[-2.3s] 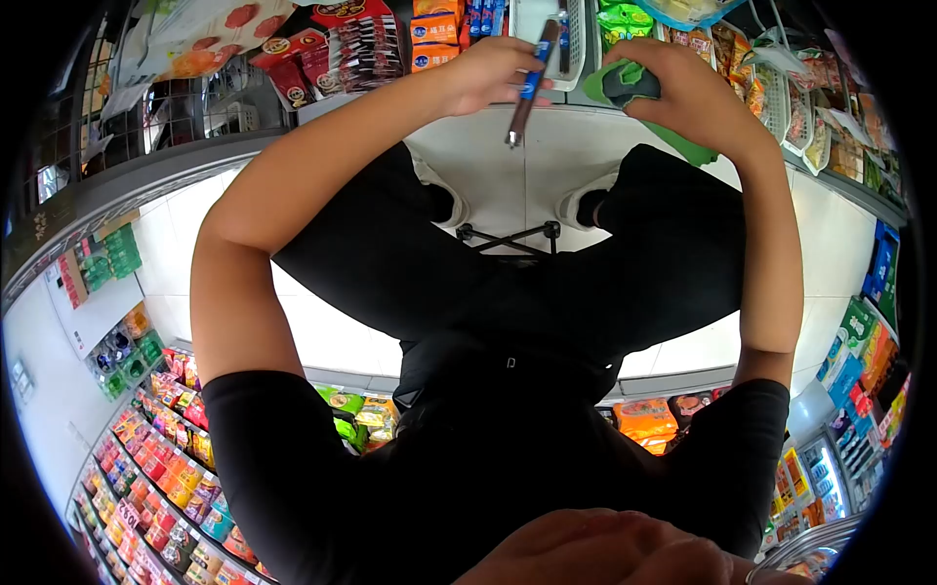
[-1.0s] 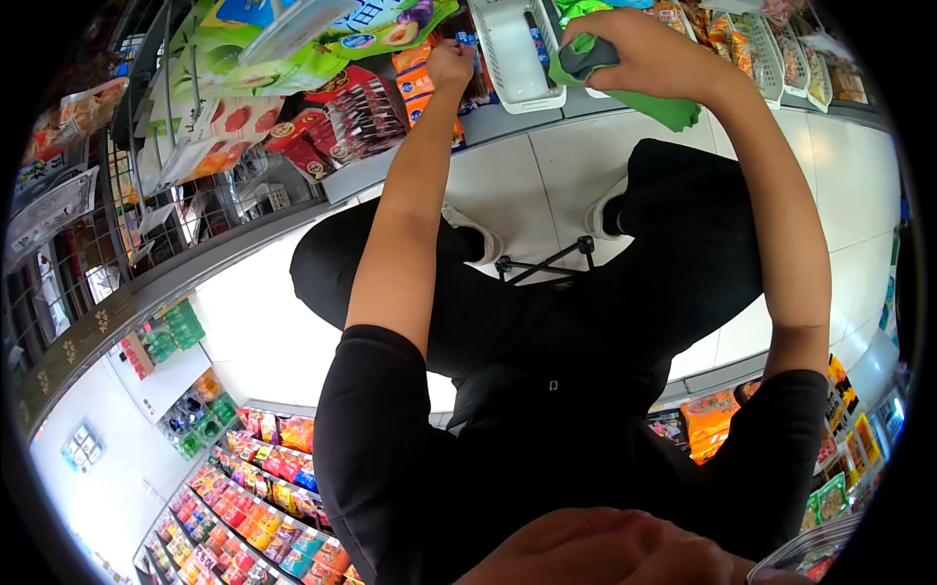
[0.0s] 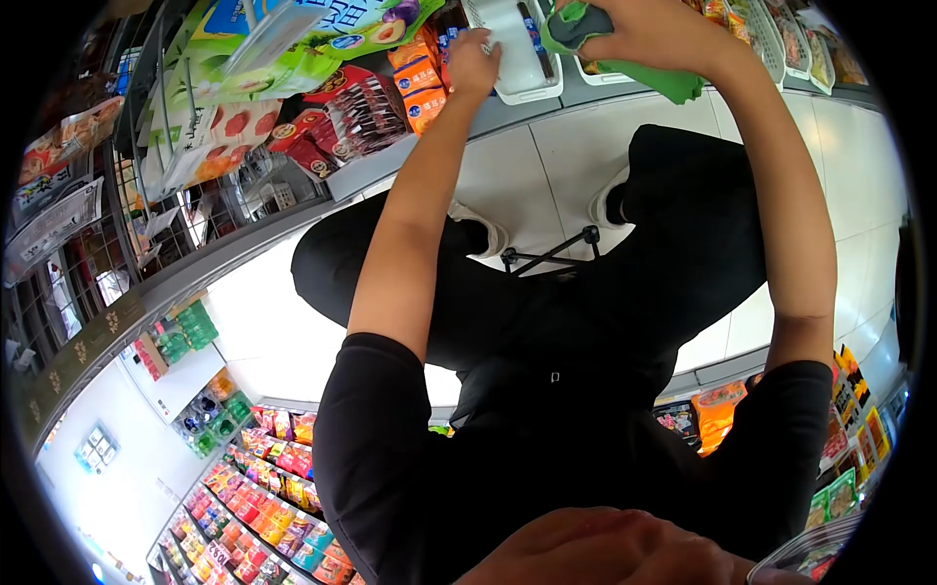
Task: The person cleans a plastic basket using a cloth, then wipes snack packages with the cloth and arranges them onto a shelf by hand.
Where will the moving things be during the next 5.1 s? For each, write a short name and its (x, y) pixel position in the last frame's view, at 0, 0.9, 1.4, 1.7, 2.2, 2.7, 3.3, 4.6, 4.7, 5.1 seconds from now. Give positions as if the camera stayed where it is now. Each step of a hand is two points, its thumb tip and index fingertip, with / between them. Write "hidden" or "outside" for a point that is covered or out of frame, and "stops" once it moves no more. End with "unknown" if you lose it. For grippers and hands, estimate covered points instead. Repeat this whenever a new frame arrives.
brown snack stick with blue label: (534, 37) (534, 37) (529, 24) (527, 41) (534, 84) (530, 72) (525, 73) (496, 102) stops
green and gray cloth: (597, 41) (610, 23) (606, 23) (614, 25) (594, 31) (621, 25) (585, 25) (560, 40) (570, 13) (571, 13)
white plastic basket: (515, 44) (510, 29) (490, 32) stops
left hand: (499, 46)/(485, 32) (554, 76)/(536, 72) (548, 53)/(543, 68) (524, 49)/(534, 58) (522, 136)/(522, 135) (510, 90)/(519, 104) (549, 144)/(546, 135) (502, 76)/(502, 69) (508, 80)/(505, 71) (513, 85)/(505, 74)
right hand: (594, 56)/(579, 29) (601, 34)/(586, 7) (600, 35)/(581, 6) (597, 39)/(584, 15) (562, 26)/(556, 10) (571, 2)/(601, 1) outside/(558, 2) (539, 44)/(520, 9) (548, 14)/outside (561, 16)/outside

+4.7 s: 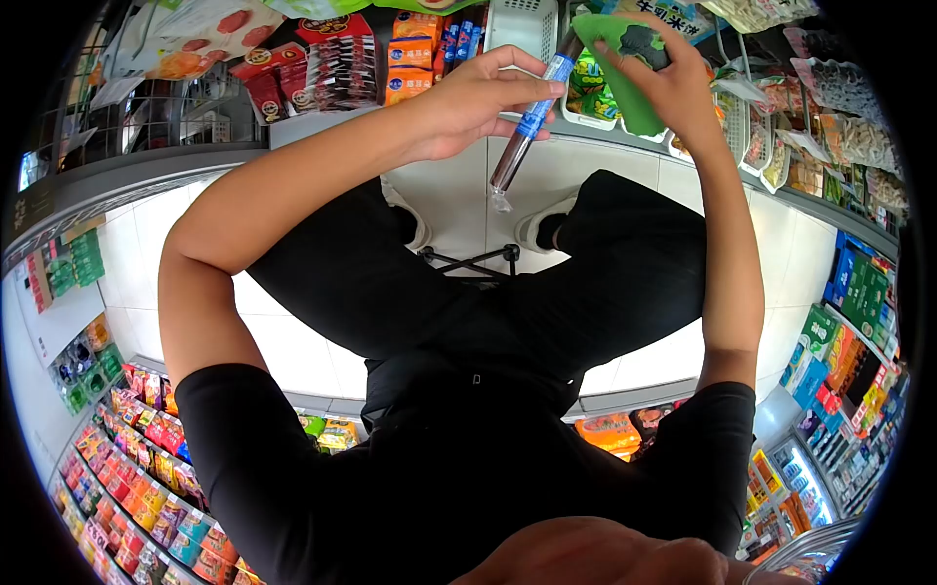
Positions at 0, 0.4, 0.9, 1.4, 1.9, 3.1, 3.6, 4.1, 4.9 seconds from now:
brown snack stick with blue label: (539, 105) (532, 111) (517, 107) (529, 108) (532, 106) (530, 98) (532, 89) (534, 97) (537, 117)
green and gray cloth: (627, 64) (627, 64) (609, 85) (615, 79) (621, 71) (587, 112) (585, 107) (588, 106) (599, 93)
left hand: (560, 91)/(549, 82) (562, 97)/(547, 84) (547, 75)/(545, 68) (549, 80)/(548, 71) (549, 78)/(546, 72) (533, 56)/(520, 53) (523, 46)/(519, 41) (540, 61)/(541, 55) (552, 86)/(559, 68)
right hand: (611, 56)/(612, 28) (619, 63)/(617, 24) (603, 82)/(591, 42) (605, 80)/(605, 42) (609, 70)/(610, 35) (588, 128)/(564, 85) (585, 128)/(562, 82) (588, 116)/(562, 73) (592, 97)/(584, 58)

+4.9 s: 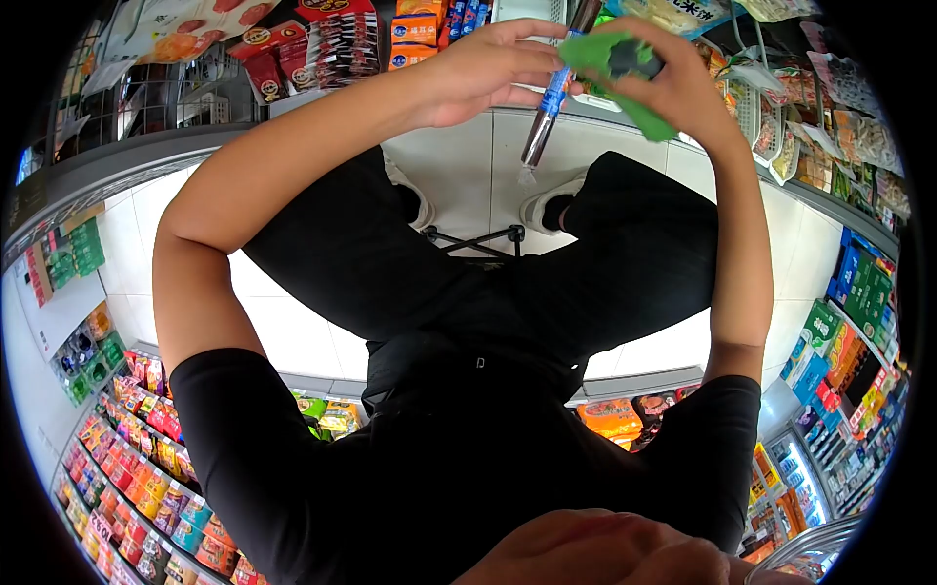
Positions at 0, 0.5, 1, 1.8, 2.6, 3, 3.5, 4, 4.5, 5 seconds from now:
brown snack stick with blue label: (558, 85) (552, 91) (564, 83) (541, 47) (546, 51) (547, 52) (560, 103) (554, 102) (563, 102) (558, 91)
green and gray cloth: (613, 70) (621, 64) (631, 53) (593, 103) (594, 104) (600, 96) (612, 81) (625, 56) (627, 58) (607, 77)
left hand: (565, 61)/(572, 44) (567, 65)/(567, 45) (568, 62)/(570, 44) (532, 30)/(537, 14) (535, 40)/(550, 28) (546, 37)/(558, 29) (567, 69)/(574, 61) (571, 75)/(582, 75) (571, 67)/(580, 59) (557, 59)/(568, 55)
right hand: (607, 74)/(598, 34) (613, 68)/(609, 22) (619, 54)/(620, 21) (594, 116)/(567, 72) (598, 115)/(570, 75) (598, 112)/(575, 67) (605, 86)/(594, 44) (614, 59)/(611, 22) (614, 53)/(613, 21) (595, 80)/(587, 43)

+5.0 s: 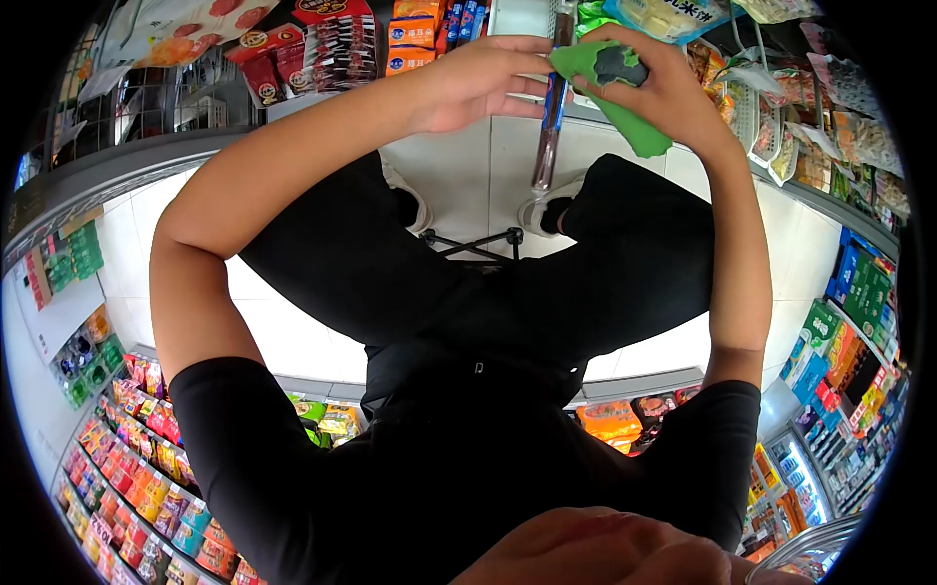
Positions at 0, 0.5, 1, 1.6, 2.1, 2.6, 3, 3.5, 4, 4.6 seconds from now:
brown snack stick with blue label: (556, 95) (539, 74) (566, 108) (544, 95) (416, 38) (447, 29) (448, 23) (455, 20) (466, 17) hidden
green and gray cloth: (606, 80) (593, 140) (610, 71) (597, 90) (625, 75) (634, 70) (632, 64) (635, 62) (641, 63) (655, 65)
white plastic basket: (524, 23) (524, 23) (524, 23) (524, 23) (524, 23) (524, 23) (524, 23) (524, 23) (524, 23) (550, 36)
left hand: (555, 63)/(567, 58) (531, 38)/(546, 44) (564, 72)/(587, 80) (537, 51)/(548, 51) (427, 15)/(421, 17) (456, 17)/(457, 19) (459, 16)/(445, 5) (464, 16)/(451, 7) (474, 16)/(463, 8) (503, 42)/(486, 35)
right hand: (594, 84)/(585, 46) (596, 159)/(563, 118) (600, 66)/(598, 32) (584, 99)/(578, 62) (606, 77)/(603, 43) (623, 75)/(622, 42) (622, 71)/(620, 39) (621, 67)/(616, 29) (631, 68)/(625, 31) (645, 68)/(639, 34)

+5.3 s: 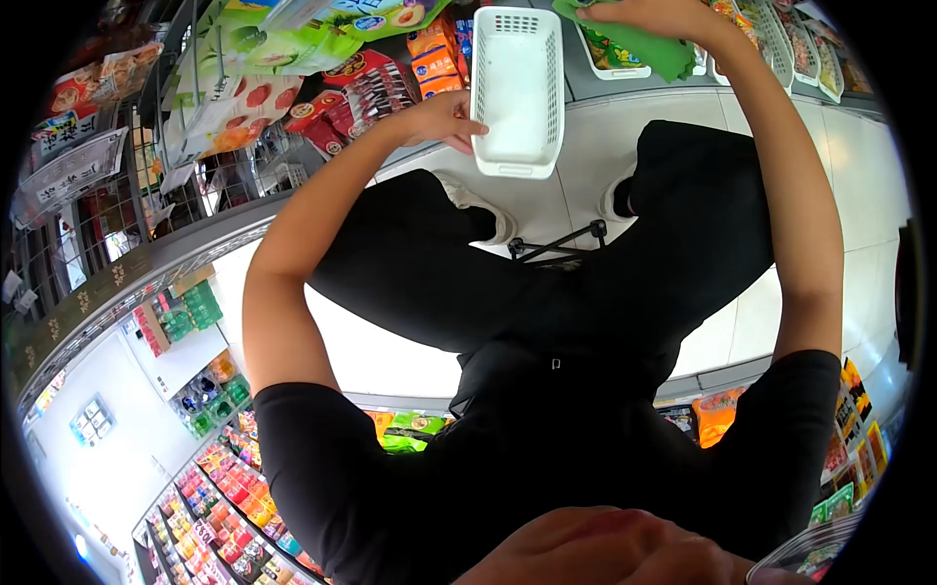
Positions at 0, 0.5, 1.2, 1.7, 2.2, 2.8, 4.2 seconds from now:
green and gray cloth: (630, 37) (625, 33) (589, 31) (578, 70) (588, 130) (597, 116) (606, 90)
white plastic basket: (517, 92) (542, 102) (532, 100) (518, 105) (535, 122) (548, 131) (558, 126)
left hand: (489, 132)/(487, 120) (504, 152)/(506, 136) (523, 111)/(520, 120) (521, 134)/(505, 142) (532, 148)/(520, 153) (537, 154)/(525, 149) (552, 156)/(544, 155)
right hand: (594, 16)/outside (604, 34)/(596, 19) (584, 37)/(571, 14) (580, 81)/(556, 61) (586, 142)/(562, 124) (588, 125)/(570, 104) (599, 102)/(579, 93)

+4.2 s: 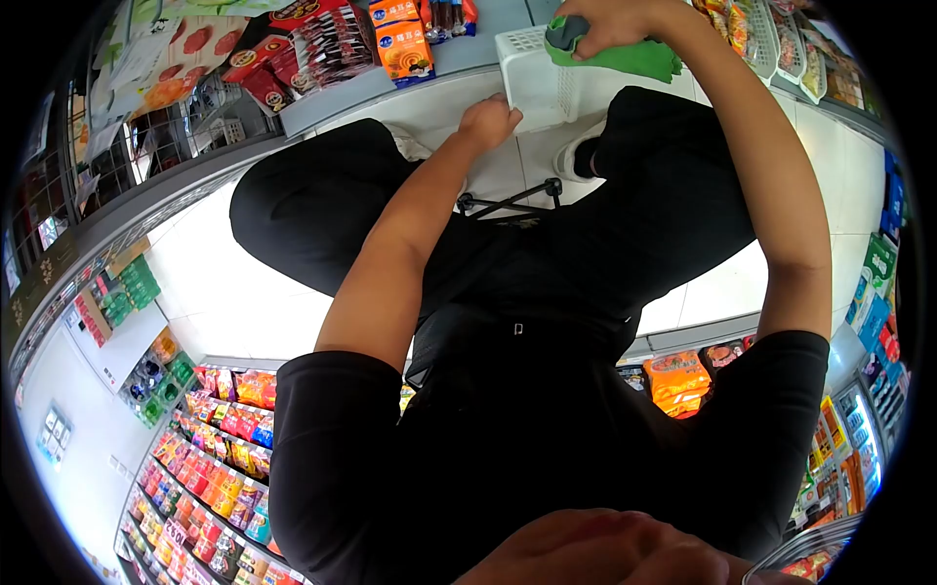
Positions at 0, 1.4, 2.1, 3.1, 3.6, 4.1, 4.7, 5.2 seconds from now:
green and gray cloth: (594, 48) outside outside outside outside (481, 69) outside (508, 29)
white plastic basket: (539, 78) (535, 105) (526, 80) (556, 77) (546, 77) (516, 9) (547, 40) (541, 53)
left hand: (515, 110)/(504, 109) (492, 57)/(485, 65) (491, 40)/(493, 54) (509, 24)/(530, 18) (501, 17)/(518, 29) outside outside outside
right hand: (586, 58)/(563, 47) outside outside outside outside (515, 74)/(484, 58) outside (526, 24)/(507, 7)

